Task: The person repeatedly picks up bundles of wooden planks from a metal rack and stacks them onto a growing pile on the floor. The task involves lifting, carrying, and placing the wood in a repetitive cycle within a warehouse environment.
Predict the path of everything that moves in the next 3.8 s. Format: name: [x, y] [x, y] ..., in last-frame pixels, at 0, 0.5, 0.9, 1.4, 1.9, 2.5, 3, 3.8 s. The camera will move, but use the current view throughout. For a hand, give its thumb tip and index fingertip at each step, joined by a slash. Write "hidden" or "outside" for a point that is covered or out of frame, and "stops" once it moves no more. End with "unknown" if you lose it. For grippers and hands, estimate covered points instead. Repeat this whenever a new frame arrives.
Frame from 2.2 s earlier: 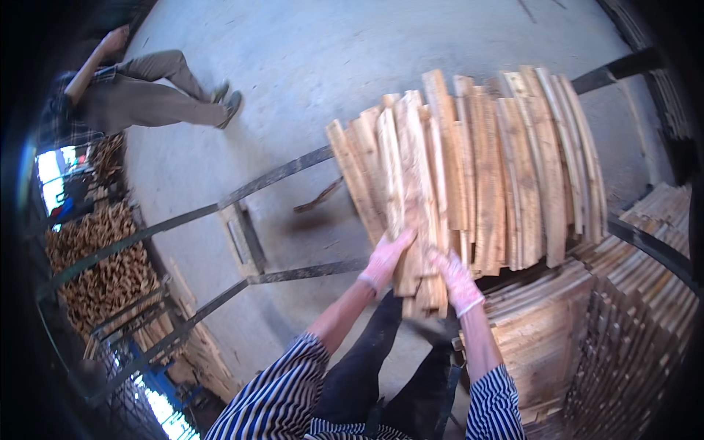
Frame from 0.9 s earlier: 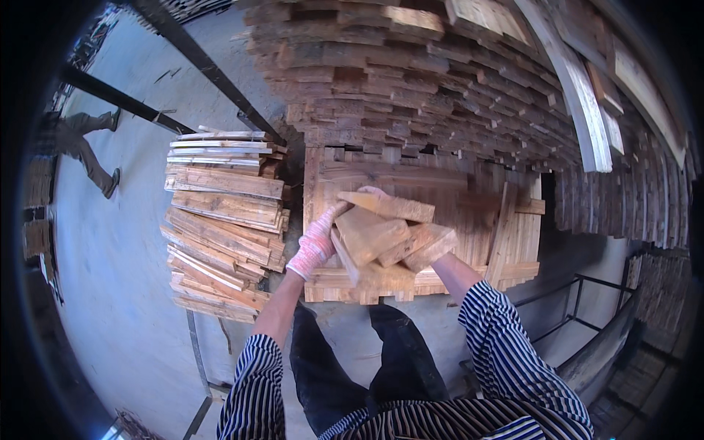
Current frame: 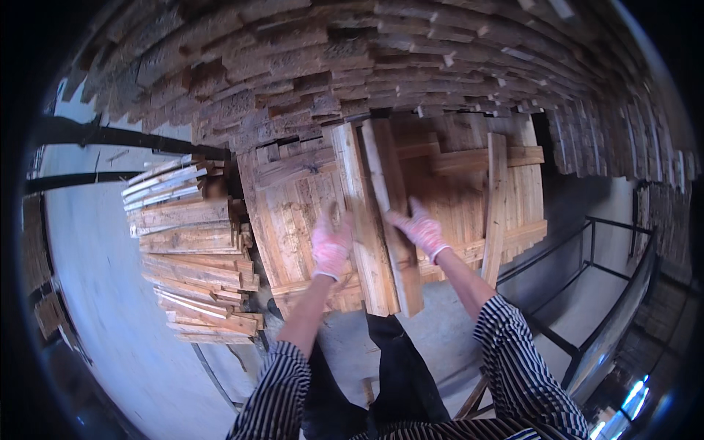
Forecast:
bundle of wooden planks: [376, 218] [379, 212] [379, 212] [368, 212] [374, 218] [302, 224] [302, 227] [314, 220]
left hand: [353, 213]/[331, 199] [281, 189]/[262, 162] [268, 194]/[256, 165] [378, 227]/[345, 211] [285, 240]/[246, 228] [275, 228]/[247, 205] [281, 230]/[255, 206] [271, 228]/[254, 208]
right hand: [386, 215]/[412, 192] [463, 180]/[456, 149] [458, 167]/[451, 139] [380, 237]/[403, 206] [379, 233]/[402, 203] [288, 242]/[304, 214] [371, 237]/[388, 205] [360, 223]/[383, 199]

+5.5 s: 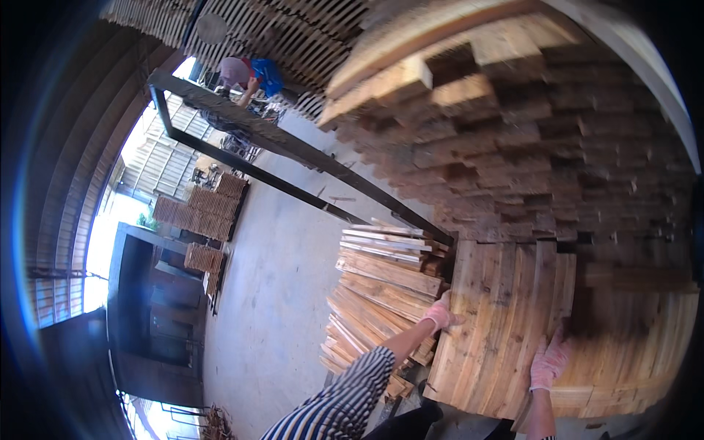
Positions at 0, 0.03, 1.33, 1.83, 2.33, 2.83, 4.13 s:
bundle of wooden planks: [495, 328] [493, 327] [486, 315] stops
bundle of wooden planks: hidden hidden [368, 300] [356, 308] [348, 326] [389, 287] [550, 361]
left hand: [468, 320]/[452, 290] [465, 320]/[450, 289] [415, 302]/[418, 321] [379, 351]/[381, 358] [364, 330]/[382, 334] [432, 352]/[441, 330] [537, 309]/[543, 309]
right hand: [540, 340]/[561, 323] [541, 340]/[562, 322] [422, 302]/[425, 273] [377, 356]/[401, 347] [374, 383]/[404, 367] [437, 357]/[462, 305] [540, 368]/[561, 343]

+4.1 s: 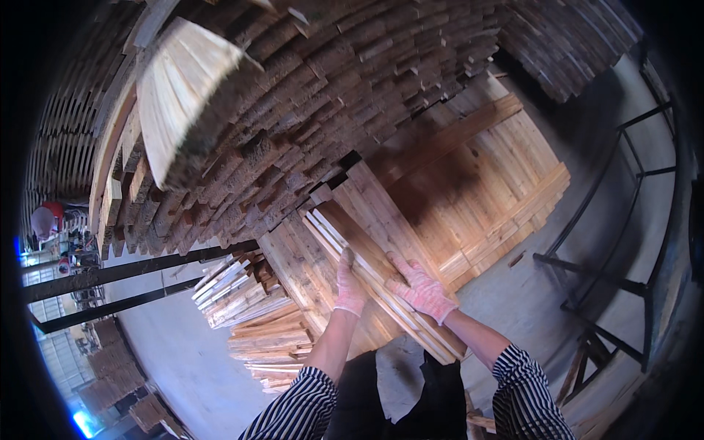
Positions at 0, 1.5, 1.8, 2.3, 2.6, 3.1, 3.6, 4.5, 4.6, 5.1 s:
bundle of wooden planks: [380, 280] [403, 228] [449, 186] [444, 200] [454, 187] [432, 208] stops
bundle of wooden planks: hidden hidden hidden hidden hidden hidden hidden [253, 359] [254, 359] [284, 291]
left hand: [346, 249]/[359, 241] [401, 217]/[401, 223] [426, 266]/[391, 225] [425, 312]/[445, 319] [422, 295]/[441, 297] [338, 337]/[360, 332] [313, 366]/[328, 360] [235, 366]/[248, 341] [237, 366]/[248, 340] [302, 317]/[311, 289]
right hand: [385, 288]/[393, 255] [430, 259]/[436, 224] [454, 207]/[461, 182] [448, 209]/[453, 182] [456, 203]/[461, 176] [351, 291]/[339, 264] [238, 273]/[217, 259] [272, 383]/[286, 362] [294, 387]/[287, 349] [325, 341]/[321, 277]

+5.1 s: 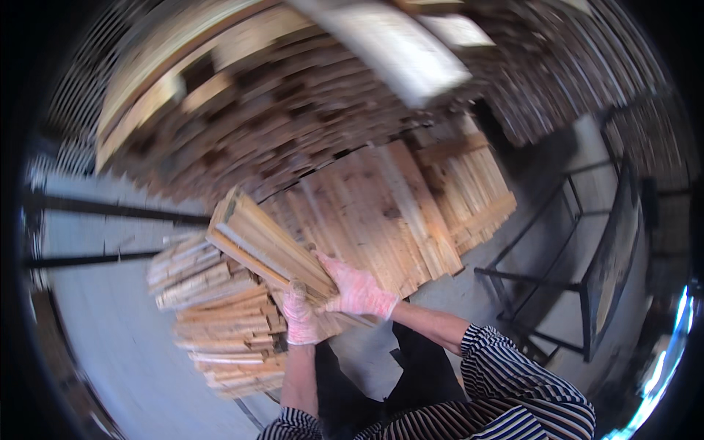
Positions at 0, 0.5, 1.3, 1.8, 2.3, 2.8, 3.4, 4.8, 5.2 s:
bundle of wooden planks: [280, 255] [381, 252] [432, 193] [440, 190] hidden hidden hidden [436, 195] [436, 195]
bundle of wooden planks: hidden hidden hidden hidden [215, 333] [207, 337] [179, 347] [251, 352] [227, 291]
left hand: [300, 281]/[303, 259] [351, 222]/[362, 224] [421, 241]/[394, 199] [376, 242]/[345, 227] [269, 333]/[288, 329] [285, 329]/[289, 328] [248, 364]/[266, 341] [244, 336]/[262, 302] [299, 312]/[276, 278]
right hand: [317, 307]/[318, 246] [435, 201]/[444, 185] [439, 197]/[442, 182] [444, 196]/[450, 178] [266, 327]/[260, 306] [245, 338]/[240, 309] [226, 324]/[245, 324] [359, 347]/[359, 316] [335, 328]/[312, 258]

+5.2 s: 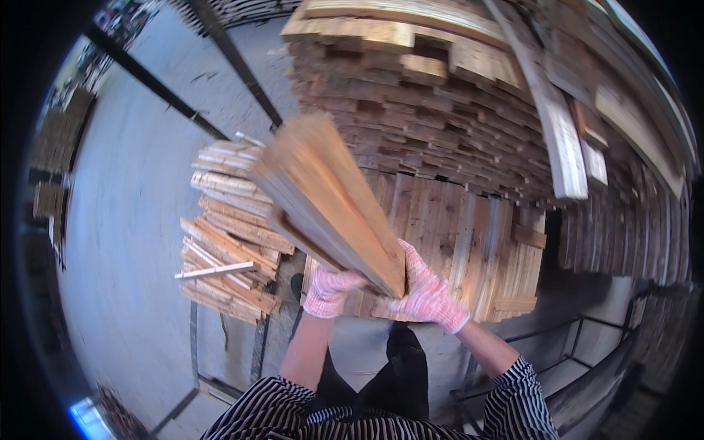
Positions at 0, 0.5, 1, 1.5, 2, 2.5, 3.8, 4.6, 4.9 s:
bundle of wooden planks: [336, 214] [422, 250] [459, 293] [501, 286] [476, 272] [490, 276] [511, 258] [520, 263] [520, 263]
left hand: [358, 272]/[354, 234] [408, 264]/[410, 253] [457, 256]/[460, 258] [503, 250]/[501, 252] [486, 239]/[486, 243] [503, 241]/[500, 245] [497, 278]/[497, 249] [252, 263]/[263, 268] [261, 269]/[263, 268]
right hand: [375, 305]/[393, 240] [415, 305]/[442, 270] [512, 279]/[522, 272] [505, 291]/[511, 274] [508, 267]/[518, 255] [529, 271]/[539, 262] [526, 264]/[538, 253] [330, 300]/[334, 270] [250, 271]/[247, 242]

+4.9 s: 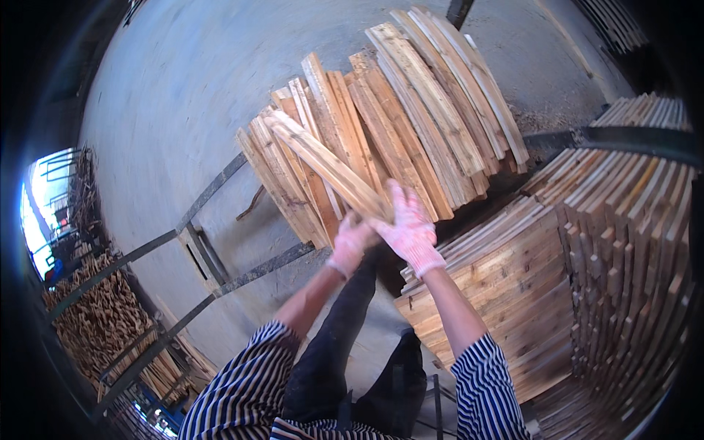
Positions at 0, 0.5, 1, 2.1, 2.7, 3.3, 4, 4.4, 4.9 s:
thin wooden slat: [328, 167] [425, 197] [372, 207] [490, 402] [471, 376] [475, 383] stops
thin wooden slat: [330, 110] [339, 114] [357, 215] [451, 354] [447, 337] [429, 325] stops
thin wooden slat: hidden hidden [319, 176] [319, 176] [319, 176] [318, 180] [336, 200] [335, 206] [375, 276]
thin wooden slat: hidden hidden hidden hidden hidden [301, 185] [316, 190] [320, 203] [356, 268]
left hand: [383, 221]/[380, 213] [373, 169]/[338, 157] [381, 269]/[379, 250] [447, 366]/[471, 341] [464, 367]/[481, 348] [345, 237]/[343, 237] [367, 255]/[358, 254] [364, 278]/[364, 276] [356, 217]/[371, 223]
right hand: [377, 225]/[401, 183] [416, 244]/[438, 214] [366, 233]/[377, 217] [482, 414]/[502, 404] [476, 401]/[494, 392] [444, 361]/[465, 339] [365, 254]/[379, 232] [352, 267]/[374, 249] [368, 352]/[395, 315]

